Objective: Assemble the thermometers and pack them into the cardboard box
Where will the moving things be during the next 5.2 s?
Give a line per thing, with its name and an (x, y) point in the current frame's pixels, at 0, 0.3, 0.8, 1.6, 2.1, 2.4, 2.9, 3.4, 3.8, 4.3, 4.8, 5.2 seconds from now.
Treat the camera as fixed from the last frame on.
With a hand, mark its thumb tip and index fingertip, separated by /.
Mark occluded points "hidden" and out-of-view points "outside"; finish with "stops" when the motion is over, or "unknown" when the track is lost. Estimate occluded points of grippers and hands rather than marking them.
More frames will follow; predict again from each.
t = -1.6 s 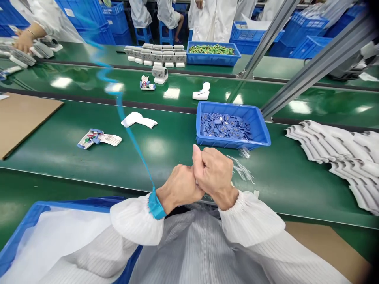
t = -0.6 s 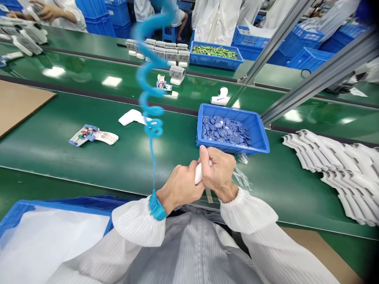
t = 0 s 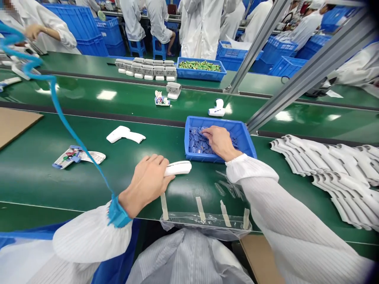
white infrared thermometer: (175, 169) (182, 162) (189, 168) (193, 180) (191, 190) (190, 185) (186, 181) (158, 180) (157, 182) (155, 190) (156, 186) (156, 184)
open thermometer half with circuitry: (162, 100) (162, 100) (162, 100) (162, 100) (162, 100) (162, 100) (162, 100) (212, 102) (190, 104) (171, 127) stops
small blue plastic cap: hidden (199, 155) (204, 165) hidden hidden hidden hidden hidden hidden hidden hidden hidden
left hand: (171, 174)/(166, 171) (188, 169)/(180, 168) (195, 179)/(191, 169) (188, 164)/(182, 180) (189, 162)/(182, 181) (188, 158)/(187, 172) (167, 153)/(177, 170) (136, 149)/(150, 167) (120, 153)/(146, 166) (110, 168)/(141, 178) (150, 159)/(149, 178) (132, 164)/(148, 171)
right hand: (205, 134)/(201, 134) (203, 150)/(196, 147) (204, 168)/(191, 157) (207, 188)/(202, 181) (201, 196)/(196, 187) (203, 198)/(202, 188) (206, 176)/(207, 167) (219, 111)/(221, 107) (196, 116)/(201, 106) (153, 162)/(156, 147) (152, 190)/(153, 189) (155, 191)/(158, 196)

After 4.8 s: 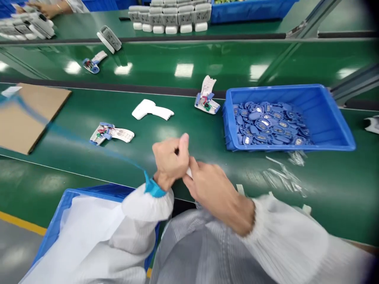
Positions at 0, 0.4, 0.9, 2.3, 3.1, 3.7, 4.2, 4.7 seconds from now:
white infrared thermometer: (189, 170) (189, 168) (186, 176) (207, 158) (200, 151) outside (285, 52) (285, 52)
open thermometer half with circuitry: (207, 99) (207, 99) (207, 99) (207, 99) (207, 99) (207, 99) (197, 100) (234, 133)
thermometer body with circuitry: (94, 62) (94, 62) (94, 62) (94, 62) (94, 62) (142, 62) (164, 62) (188, 147)
left hand: (188, 142)/(186, 164) (169, 148)/(185, 156) (169, 138)/(179, 163) (226, 159)/(221, 154) (196, 156)/(204, 148) outside/(177, 1) (169, 53)/(163, 60) (203, 152)/(194, 134)
right hand: (188, 176)/(188, 174) (194, 178)/(196, 183) (188, 186)/(191, 190) (216, 166)/(218, 158) (203, 163)/(206, 153) (228, 85)/(208, 84) (216, 90)/(209, 85) (276, 144)/(270, 133)

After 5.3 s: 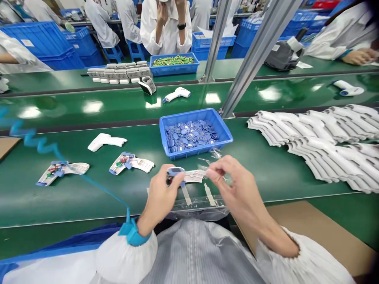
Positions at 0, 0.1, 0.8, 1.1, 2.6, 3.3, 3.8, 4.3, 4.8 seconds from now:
thermometer body with circuitry: (184, 175) (181, 176) (138, 197) (115, 190) (168, 185) (156, 189) (146, 192) (148, 185) (146, 175)
white thermometer shell half: (106, 141) (106, 141) (102, 142) (109, 139) (170, 190) (168, 188) (166, 186) (158, 187) (158, 178)
left hand: (184, 172)/(179, 173) (179, 169)/(174, 171) (151, 192)/(157, 192) (138, 187)/(145, 186) (164, 197)/(162, 178) (167, 194)/(169, 190) (176, 190)/(174, 182) (158, 192)/(152, 191) (155, 182)/(151, 177)
right hand: (206, 171)/(207, 178) (212, 172)/(215, 180) (118, 144)/(120, 144) (111, 141)/(115, 133) (172, 199)/(179, 207) (153, 166)/(162, 185) (167, 153)/(175, 175) (168, 140)/(172, 150) (177, 142)/(178, 138)

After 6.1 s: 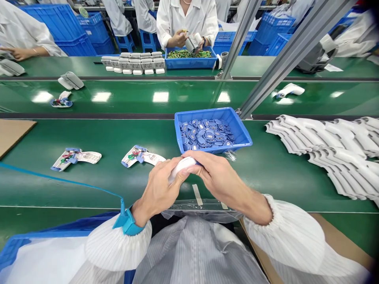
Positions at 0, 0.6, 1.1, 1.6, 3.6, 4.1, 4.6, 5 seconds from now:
thermometer body with circuitry: (183, 166) (185, 183) (181, 195) (175, 196) (245, 83) stops
white thermometer shell half: (184, 167) (185, 185) (181, 198) (174, 197) (245, 83) stops
thermometer body with circuitry: (62, 100) (62, 100) (62, 100) (62, 100) (62, 100) (141, 98) (152, 101) (217, 169)
left hand: (188, 168)/(189, 160) (175, 165)/(170, 184) (167, 170)/(168, 188) (171, 150)/(163, 169) (157, 103)/(153, 104) (141, 96)/(131, 92) (146, 99)/(141, 99) (191, 198)/(184, 190)
right hand: (189, 165)/(181, 159) (192, 187)/(189, 182) (191, 189)/(193, 194) (175, 194)/(182, 196) (219, 158)/(226, 156) (219, 166)/(212, 163) (200, 171)/(193, 165) (210, 174)/(207, 182)

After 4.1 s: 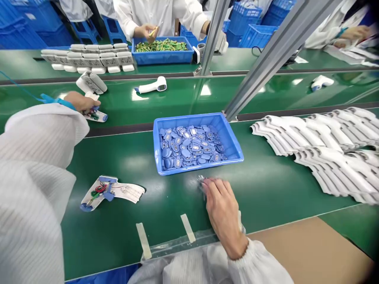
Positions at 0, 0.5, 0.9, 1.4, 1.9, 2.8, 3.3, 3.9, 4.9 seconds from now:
thermometer body with circuitry: (95, 114) (72, 153) (213, 267) (204, 278) (165, 248) (159, 245) (176, 255) (188, 261) (176, 259)
white thermometer shell half: hidden hidden hidden hidden hidden hidden (288, 136) (282, 160) (219, 220)
left hand: (103, 105)/(86, 102) (70, 140)/(68, 135) (176, 272)/(166, 251) (205, 254)/(198, 242) (160, 224)/(152, 218) (154, 235)/(154, 222) (167, 247)/(163, 223) (173, 226)/(180, 224) (176, 226)/(180, 228)
right hand: (208, 188)/(200, 184) (185, 227)/(176, 211) (199, 233)/(196, 233) (210, 251)/(205, 245) (210, 195)/(209, 188) (228, 186)/(221, 185) (278, 132)/(287, 132) (278, 177)/(287, 160) (231, 237)/(230, 211)

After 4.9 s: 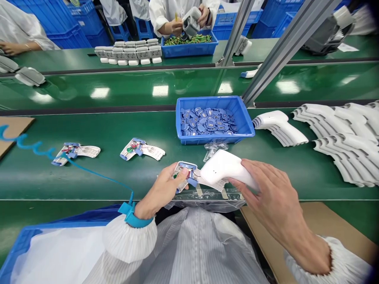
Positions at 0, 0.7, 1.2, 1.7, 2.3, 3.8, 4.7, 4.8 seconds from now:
thermometer body with circuitry: (191, 175) (196, 179) (196, 180) (190, 188) hidden (169, 163) (182, 154) (185, 155)
white thermometer shell half: (225, 169) (191, 183) (191, 184) hidden hidden (170, 163) (182, 156) (185, 157)
small blue plastic cap: hidden hidden hidden hidden hidden (194, 112) (196, 148) (199, 147)
left hand: (190, 167)/(192, 175) (201, 192)/(196, 169) (200, 190)/(188, 182) (194, 188)/(198, 182) (201, 191)/(203, 191) (175, 157)/(173, 163) (186, 158)/(187, 147) (188, 160)/(189, 147)
right hand: (233, 180)/(235, 163) (198, 190)/(195, 189) (195, 177)/(195, 174) (188, 155)/(197, 179) (188, 159)/(198, 181) (199, 114)/(195, 114) (196, 148)/(184, 141) (201, 146)/(186, 140)

